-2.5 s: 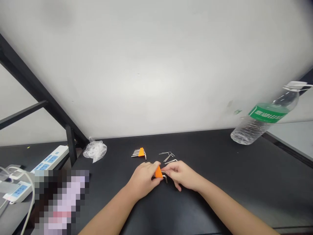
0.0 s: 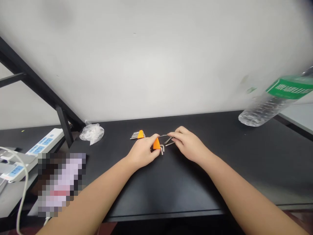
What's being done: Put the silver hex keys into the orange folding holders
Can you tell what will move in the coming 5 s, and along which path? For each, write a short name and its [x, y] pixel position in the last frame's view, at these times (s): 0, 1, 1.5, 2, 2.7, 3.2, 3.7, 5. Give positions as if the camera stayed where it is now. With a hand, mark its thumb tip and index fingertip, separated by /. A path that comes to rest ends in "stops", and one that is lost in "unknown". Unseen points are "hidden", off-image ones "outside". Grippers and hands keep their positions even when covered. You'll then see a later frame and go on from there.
silver hex key: [170, 144] [166, 145] [165, 146] [162, 142] hidden hidden hidden hidden
left hand: [159, 149]/[162, 141] [160, 149]/[163, 138] [160, 150]/[163, 138] [159, 147]/[160, 134] [157, 149]/[159, 132] [158, 148]/[161, 137] [160, 150]/[162, 138] [161, 151]/[164, 138]
right hand: [174, 139]/[169, 139] [172, 148]/[167, 150] [167, 142]/[169, 147] [164, 139]/[169, 149] [175, 140]/[170, 138] [178, 145]/[178, 146] [170, 146]/[171, 147] [174, 148]/[173, 149]

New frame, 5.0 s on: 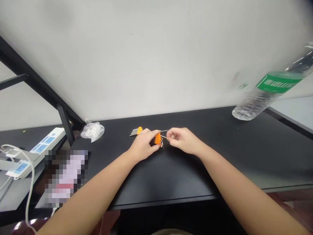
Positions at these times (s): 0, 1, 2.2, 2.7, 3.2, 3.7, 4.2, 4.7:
right hand: [171, 141]/[170, 142] [165, 135]/[160, 131] [168, 142]/[167, 142] [166, 137]/[167, 139] [160, 132]/[164, 137] [157, 145]/[152, 131] [169, 136]/[165, 134] [169, 142]/[168, 141]

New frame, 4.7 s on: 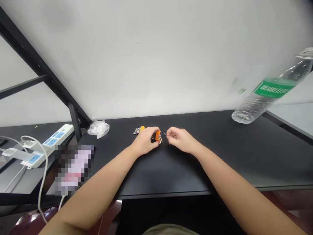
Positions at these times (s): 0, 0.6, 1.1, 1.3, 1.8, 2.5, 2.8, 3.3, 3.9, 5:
orange hex key holder: [158, 136] [162, 142] [159, 139] [158, 141] [160, 138] hidden hidden hidden [169, 133] [169, 133]
orange hex key holder: [142, 129] [142, 129] [142, 129] [142, 129] [144, 131] [147, 133] [157, 136] [156, 138] [154, 138] [147, 130]
bunch of silver hex keys: [136, 131] [136, 131] [136, 131] [136, 131] [136, 131] [143, 133] [154, 137] [161, 138] [161, 140] [158, 147]
left hand: [158, 142]/[161, 133] [161, 145]/[163, 138] [159, 143]/[160, 137] [159, 143]/[159, 138] [162, 142]/[161, 130] [152, 140]/[150, 131] [160, 144]/[162, 135] [157, 145]/[160, 140] [153, 145]/[156, 140] [145, 136]/[149, 126]
right hand: [170, 140]/[169, 140] [165, 136]/[168, 138] [162, 137]/[159, 133] [163, 144]/[156, 138] [163, 136]/[163, 127] [162, 139]/[158, 133] [158, 140]/[159, 133] [160, 141]/[161, 136] [161, 138]/[164, 142] [164, 148]/[167, 152]

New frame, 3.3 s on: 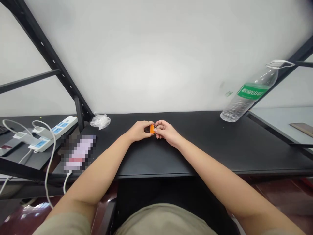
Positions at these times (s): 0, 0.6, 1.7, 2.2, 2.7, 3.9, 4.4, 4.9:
orange hex key holder: [152, 129] [150, 130] [144, 123] [146, 125] [146, 124] [146, 125] [150, 127] [150, 131]
bunch of silver hex keys: [156, 129] [156, 130] [154, 137] [155, 137] [155, 136] [158, 136] stops
left hand: [153, 134]/[156, 130] [149, 134]/[152, 131] [143, 128]/[147, 119] [145, 129]/[149, 120] [145, 128]/[149, 120] [145, 129]/[148, 120] [150, 133]/[153, 126] [151, 137]/[154, 131]
right hand: [155, 130]/[156, 127] [156, 128]/[159, 132] [159, 137]/[161, 141] [161, 135]/[161, 137] [161, 135]/[162, 137] [166, 138]/[166, 139] stops

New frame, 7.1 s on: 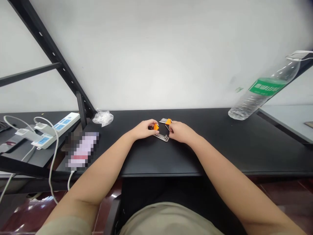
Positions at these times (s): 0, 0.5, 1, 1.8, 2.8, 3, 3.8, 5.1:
orange hex key holder: [156, 127] [156, 129] [155, 123] [151, 119] [162, 128] [156, 126] [150, 124] [151, 124]
thin silver hex key: hidden hidden hidden hidden [165, 123] [162, 123] [158, 135] [156, 135]
left hand: [159, 133]/[159, 128] [158, 134]/[160, 129] [159, 129]/[158, 124] [154, 125]/[152, 115] [162, 134]/[166, 125] [156, 132]/[160, 125] [150, 130]/[154, 120] [152, 129]/[155, 121]
right hand: [171, 133]/[172, 134] [173, 140]/[172, 140] [167, 137]/[166, 140] [162, 138]/[161, 139] [164, 124]/[165, 127] [166, 124]/[167, 127] [164, 136]/[163, 138] [162, 137]/[160, 139]

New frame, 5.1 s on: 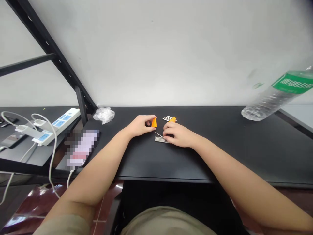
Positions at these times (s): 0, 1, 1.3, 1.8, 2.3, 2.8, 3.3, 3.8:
large silver hex key: hidden [163, 139] [164, 138] [166, 123] [167, 123] [162, 127] stops
silver hex key: hidden hidden hidden hidden hidden hidden [163, 137] [166, 124]
right hand: [166, 137]/[164, 139] [172, 140]/[171, 141] [173, 139]/[173, 140] [172, 124]/[174, 128] [174, 122]/[176, 127] [167, 130]/[169, 133] [171, 138]/[171, 141] [174, 126]/[172, 129]

